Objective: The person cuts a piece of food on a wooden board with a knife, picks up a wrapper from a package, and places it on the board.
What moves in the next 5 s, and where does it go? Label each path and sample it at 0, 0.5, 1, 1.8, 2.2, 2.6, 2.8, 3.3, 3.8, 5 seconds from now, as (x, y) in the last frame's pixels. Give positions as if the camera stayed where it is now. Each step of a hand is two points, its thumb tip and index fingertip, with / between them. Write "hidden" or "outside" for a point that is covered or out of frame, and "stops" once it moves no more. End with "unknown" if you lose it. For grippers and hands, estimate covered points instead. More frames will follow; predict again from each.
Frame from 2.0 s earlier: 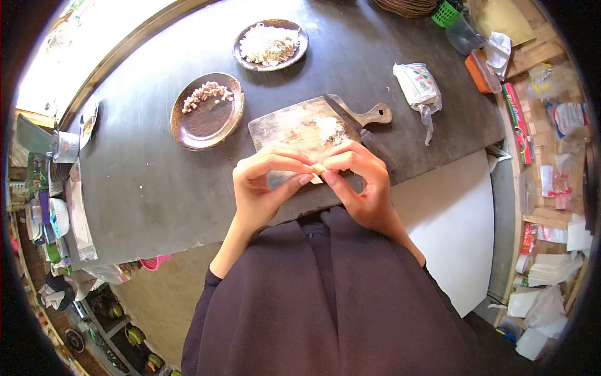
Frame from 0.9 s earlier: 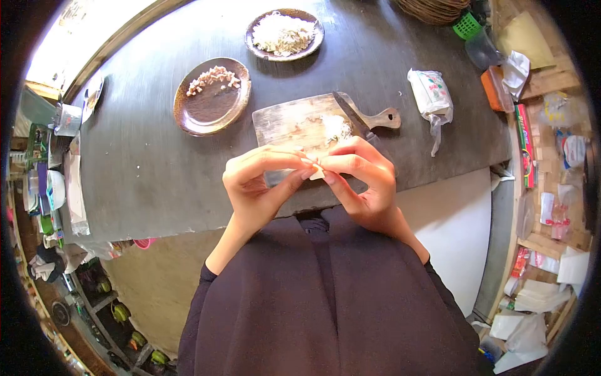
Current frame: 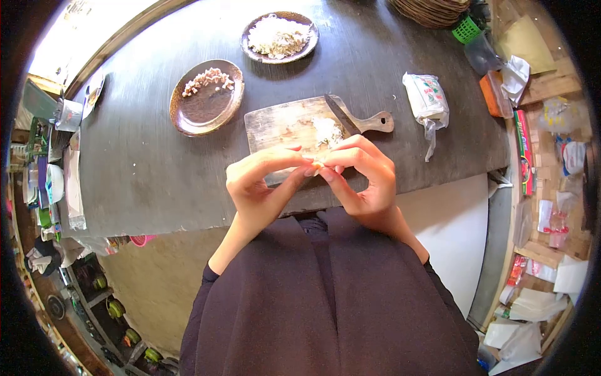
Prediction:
dark-handled kitchen knife: (350, 127) (350, 127) (350, 127) (350, 127) (350, 127) (353, 139) (357, 140) (322, 171) (315, 176) (313, 172)
folded strip of pale dough wrapper: (317, 165) (299, 169) (281, 173) (298, 157) (291, 158) (295, 156) (295, 155) stops
left hand: (308, 168)/(304, 155) (293, 176)/(290, 165) (275, 181)/(275, 174) (289, 169)/(285, 163) (287, 178)/(289, 158) (290, 168)/(290, 159) (293, 164)/(291, 160) stops
right hand: (318, 170)/(322, 162) (303, 171)/(305, 166) (284, 174)/(284, 170) (303, 153)/(307, 148) (296, 153)/(304, 144) (355, 148)/(365, 125) (358, 148)/(362, 126) (339, 184)/(331, 161) (338, 189)/(317, 164) (341, 187)/(316, 164)

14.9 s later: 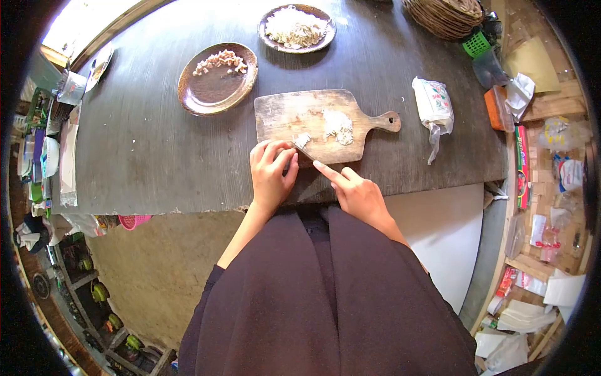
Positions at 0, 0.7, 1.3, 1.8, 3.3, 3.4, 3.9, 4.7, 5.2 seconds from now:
dark-handled kitchen knife: (321, 166) (322, 165) (332, 149) (389, 111) (379, 125) (376, 122) (378, 90) (314, 39) (325, 21)
wooden cutting board: (311, 127) (311, 127) (311, 127) (311, 127) (305, 138) (305, 138) (281, 94) (249, 46) (249, 44)
small pile of shredded wrapper: (338, 127) (338, 127) (337, 127) (339, 127) (336, 143) (336, 142) (316, 100) (303, 43) (296, 17)
left hand: (293, 158)/(292, 152) (294, 157)/(291, 153) (280, 161)/(276, 162) (286, 162)/(283, 163) (310, 173)/(302, 167) (309, 172)/(303, 167) (277, 127)/(275, 122) (246, 61)/(244, 59) (248, 56)/(246, 55)
right hand: (333, 185)/(317, 162) (334, 184)/(319, 160) (346, 175)/(334, 150) (385, 136)/(389, 98) (376, 150)/(377, 109) (376, 151)/(377, 109) (378, 112)/(372, 62) (340, 57)/(326, 37) (345, 33)/(331, 19)

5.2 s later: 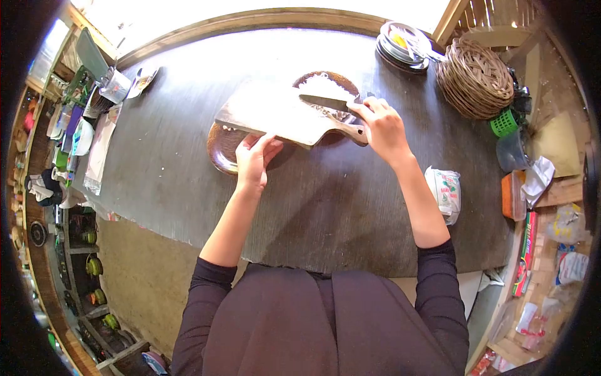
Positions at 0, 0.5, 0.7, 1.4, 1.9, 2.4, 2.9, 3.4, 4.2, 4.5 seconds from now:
dark-handled kitchen knife: (347, 107) (325, 116) (341, 103) (360, 110) (355, 111) (348, 104) (356, 118) (389, 176) (446, 215) (431, 210)
wooden cutting board: (277, 113) (275, 113) (275, 115) (270, 117) (265, 115) (267, 117) (264, 116) (277, 165) (327, 208) (322, 206)
left hand: (269, 134)/(269, 130) (269, 135)/(268, 131) (269, 136)/(268, 132) (262, 137)/(261, 134) (256, 135)/(256, 131) (258, 138)/(257, 135) (253, 138)/(253, 133) (262, 204)/(261, 196) (314, 243)/(315, 236) (290, 249)/(303, 245)
right hand: (365, 121)/(352, 106) (351, 129)/(335, 113) (357, 119)/(345, 102) (378, 128)/(372, 111) (373, 131)/(364, 113) (366, 123)/(359, 107) (375, 136)/(369, 119) (374, 184)/(388, 167) (413, 227)/(429, 215) (406, 224)/(420, 211)

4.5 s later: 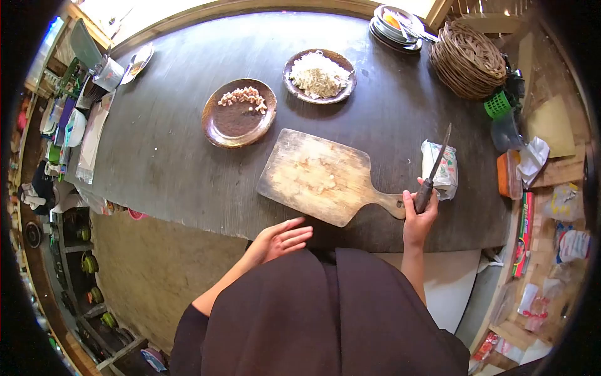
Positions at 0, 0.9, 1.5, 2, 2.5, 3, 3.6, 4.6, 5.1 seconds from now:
dark-handled kitchen knife: (430, 179) (410, 184) (460, 216) (453, 220) (447, 224) stops
square pale wrapper sheet: hidden hidden hidden hidden hidden hidden hidden (439, 185) (434, 206)
left hand: (288, 220)/(301, 218) (347, 210)/(352, 206) (426, 202)/(432, 199) (430, 181)/(436, 172) (431, 186)/(436, 179) (432, 184)/(435, 180) (431, 183)/(434, 178) (439, 184)/(442, 178) (436, 191)/(432, 189)
right hand: (406, 193)/(419, 180) (404, 201)/(418, 190) (449, 225)/(467, 217) (447, 191)/(453, 182) (444, 188)/(447, 181) (446, 186)/(448, 179) (445, 187)/(447, 178) (447, 191)/(450, 189) (440, 221)/(455, 198)

